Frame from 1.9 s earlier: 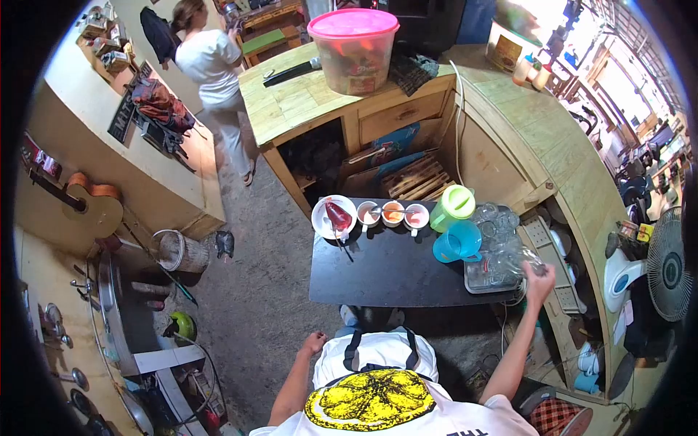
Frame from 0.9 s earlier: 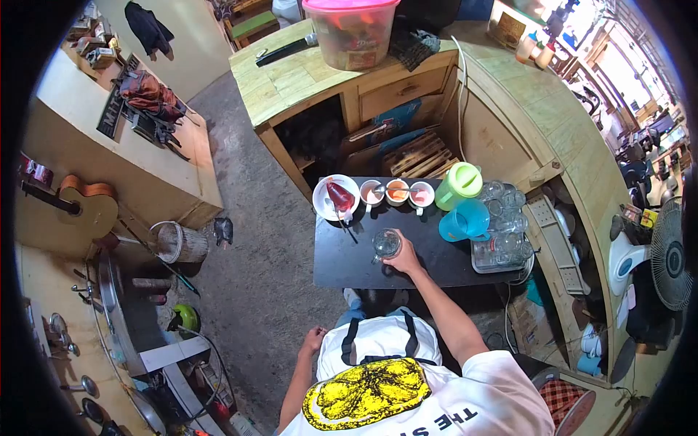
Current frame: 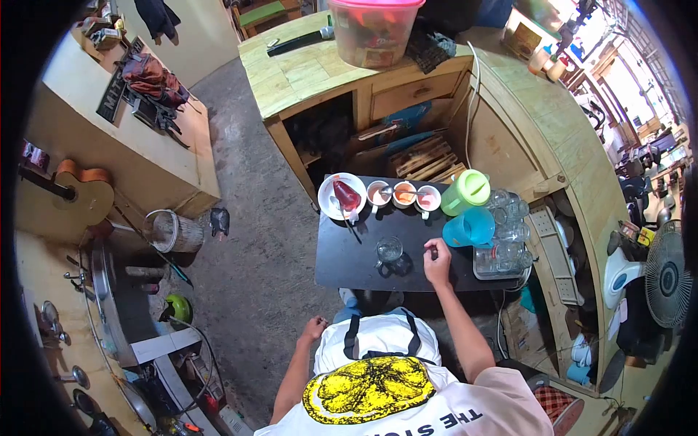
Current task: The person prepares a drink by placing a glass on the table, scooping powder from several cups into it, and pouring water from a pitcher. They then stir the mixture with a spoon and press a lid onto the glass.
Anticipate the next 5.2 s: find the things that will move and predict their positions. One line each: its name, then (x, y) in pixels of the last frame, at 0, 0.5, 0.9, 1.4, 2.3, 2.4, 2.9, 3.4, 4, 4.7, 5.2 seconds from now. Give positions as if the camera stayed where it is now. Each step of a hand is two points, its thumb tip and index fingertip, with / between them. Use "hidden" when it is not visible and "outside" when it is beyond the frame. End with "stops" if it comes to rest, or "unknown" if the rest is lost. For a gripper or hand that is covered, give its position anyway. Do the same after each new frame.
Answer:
long metal spoon: (350, 226) (344, 213) (341, 203) (390, 212) (408, 225) (410, 226) (415, 229) (410, 234) (404, 238) stops
plastic bag of red syrup: (346, 195) (346, 195) (346, 195) (346, 195) (344, 190) (343, 190) (333, 189) (329, 232) (348, 239) (356, 231) (361, 228)
left hand: (325, 321)/(325, 322) (316, 322)/(317, 325) (322, 301)/(323, 307) (344, 199)/(328, 195) (358, 195)/(332, 195) (357, 194)/(330, 193) (345, 186)/(330, 181) (332, 229)/(334, 218) (329, 223)/(347, 220) (359, 221)/(354, 212) (370, 223)/(360, 213)
right hand: (429, 252)/(427, 246) (343, 229)/(351, 225) (347, 219)/(350, 217) (392, 229)/(390, 231) (417, 242)/(416, 248) (418, 243)/(417, 249) (423, 244)/(423, 253) (419, 246)/(416, 258) (416, 252)/(411, 263) (408, 251)/(401, 259) (412, 250)/(406, 260)

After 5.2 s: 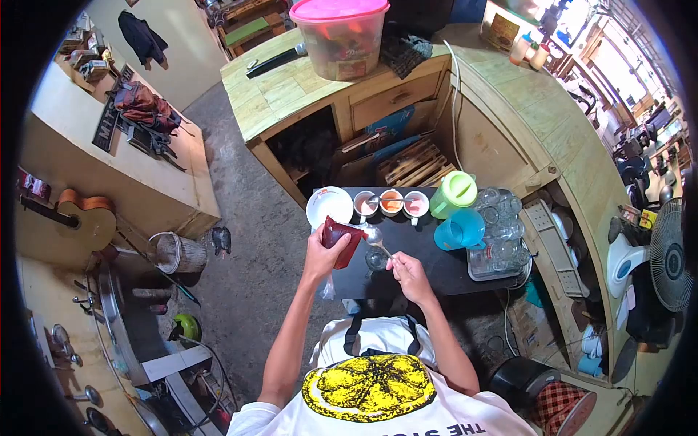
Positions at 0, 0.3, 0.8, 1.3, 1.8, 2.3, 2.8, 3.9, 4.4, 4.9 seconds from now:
long metal spoon: (383, 246) (384, 246) (386, 246) (386, 248) (386, 248) (385, 249) (386, 249) (386, 250) (392, 246) (399, 249)
plastic bag of red syrup: (341, 241) (342, 239) (345, 238) (345, 238) (345, 237) (344, 238) (343, 238) (342, 240) (325, 235) (322, 210)
left hand: (349, 236)/(340, 227) (351, 236)/(340, 226) (353, 237)/(342, 226) (354, 237)/(341, 226) (353, 237)/(340, 226) (353, 238)/(340, 226) (353, 238)/(340, 225) (351, 241)/(338, 226) (322, 227)/(327, 223) (324, 207)/(315, 207)
right hand: (393, 259)/(389, 269) (395, 261)/(390, 270) (397, 259)/(392, 268) (398, 261)/(393, 270) (397, 262)/(393, 271) (397, 262)/(392, 272) (397, 262)/(392, 271) (396, 262)/(393, 272) (403, 260)/(398, 270) (410, 261)/(405, 272)

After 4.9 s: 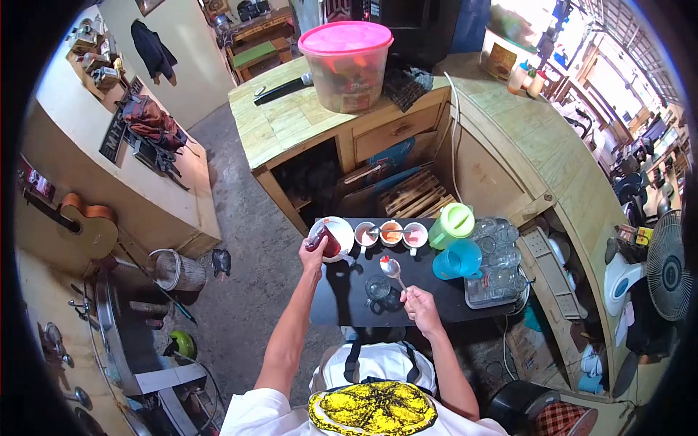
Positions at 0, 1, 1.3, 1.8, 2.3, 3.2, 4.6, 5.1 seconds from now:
left hand: (326, 237)/(317, 236) (333, 236)/(321, 229) (334, 259)/(326, 243) (373, 300)/(379, 271) (386, 294)/(380, 264) (373, 305)/(381, 271) (391, 305)/(388, 268) (380, 309)/(386, 276)
right hand: (408, 291)/(403, 301) (410, 282)/(405, 291) (410, 281)/(405, 291) (416, 287)/(415, 290) (424, 285)/(420, 284) (398, 283)/(397, 284) (408, 266)/(404, 271) (399, 287)/(396, 290)

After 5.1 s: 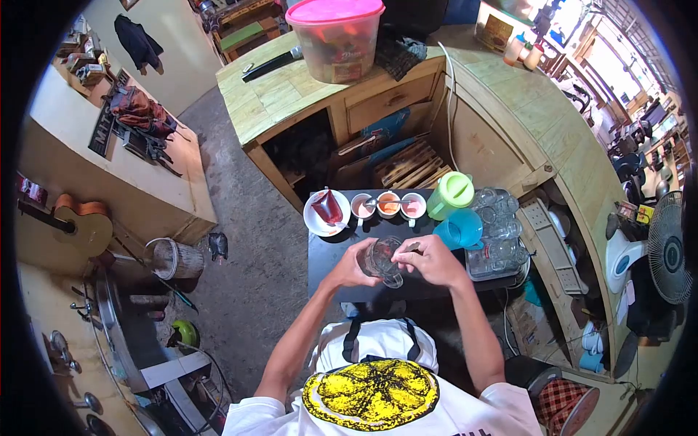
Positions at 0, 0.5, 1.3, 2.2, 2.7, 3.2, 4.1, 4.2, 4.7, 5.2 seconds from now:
long metal spoon: (398, 254) (391, 266) (402, 262) (393, 263) (395, 263) (392, 263) (384, 261) (384, 260) (387, 258) (392, 255)
left hand: (380, 282)/(385, 247) (379, 288)/(388, 253) (393, 284)/(383, 246) (391, 281)/(383, 248) (398, 280)/(386, 249) (391, 280)/(386, 246) (388, 282)/(385, 249) (387, 281)/(384, 247) (386, 283)/(383, 250) (390, 279)/(386, 247)

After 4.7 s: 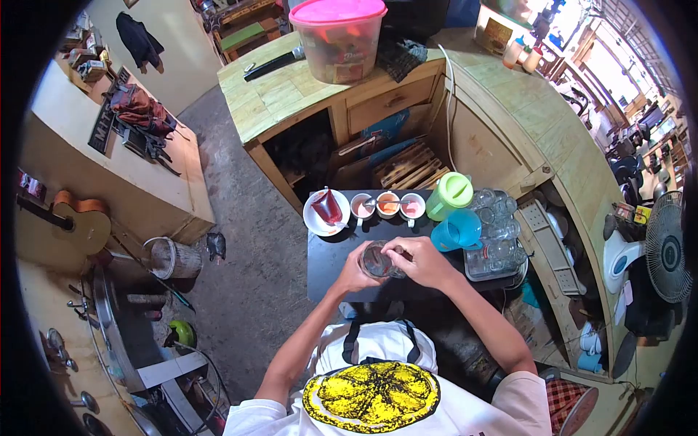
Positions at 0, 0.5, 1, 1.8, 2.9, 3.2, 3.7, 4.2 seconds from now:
clear glass mug: (378, 261) (379, 259) (385, 266) (380, 259) (370, 259) (353, 265) (328, 280) (328, 282)
long metal spoon: (388, 255) (392, 251) (393, 259) (398, 248) (391, 252) (391, 231) (332, 223) (324, 225)
left hand: (386, 281)/(383, 249) (390, 277)/(387, 246) (388, 287)/(392, 256) (392, 276)/(381, 246) (384, 275)/(372, 247) (369, 278)/(355, 253) (345, 290)/(330, 269) (346, 291)/(331, 266)
right hand: (390, 257)/(388, 252) (391, 251)/(391, 248) (397, 260)/(392, 260) (414, 240)/(404, 245) (421, 241)/(407, 246) (435, 221)/(414, 228) (350, 231)/(346, 224) (335, 235)/(334, 231)

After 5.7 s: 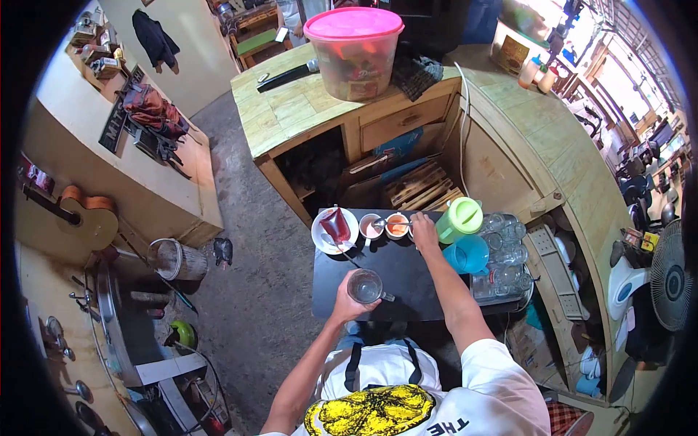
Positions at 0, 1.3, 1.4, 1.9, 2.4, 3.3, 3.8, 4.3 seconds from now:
right hand: (415, 225)/(414, 221) (408, 211)/(407, 213) (404, 212)/(403, 212) (387, 219)/(388, 215) (384, 217)/(385, 215) (396, 220)/(393, 224) (403, 223)/(399, 228) (409, 222)/(406, 225)

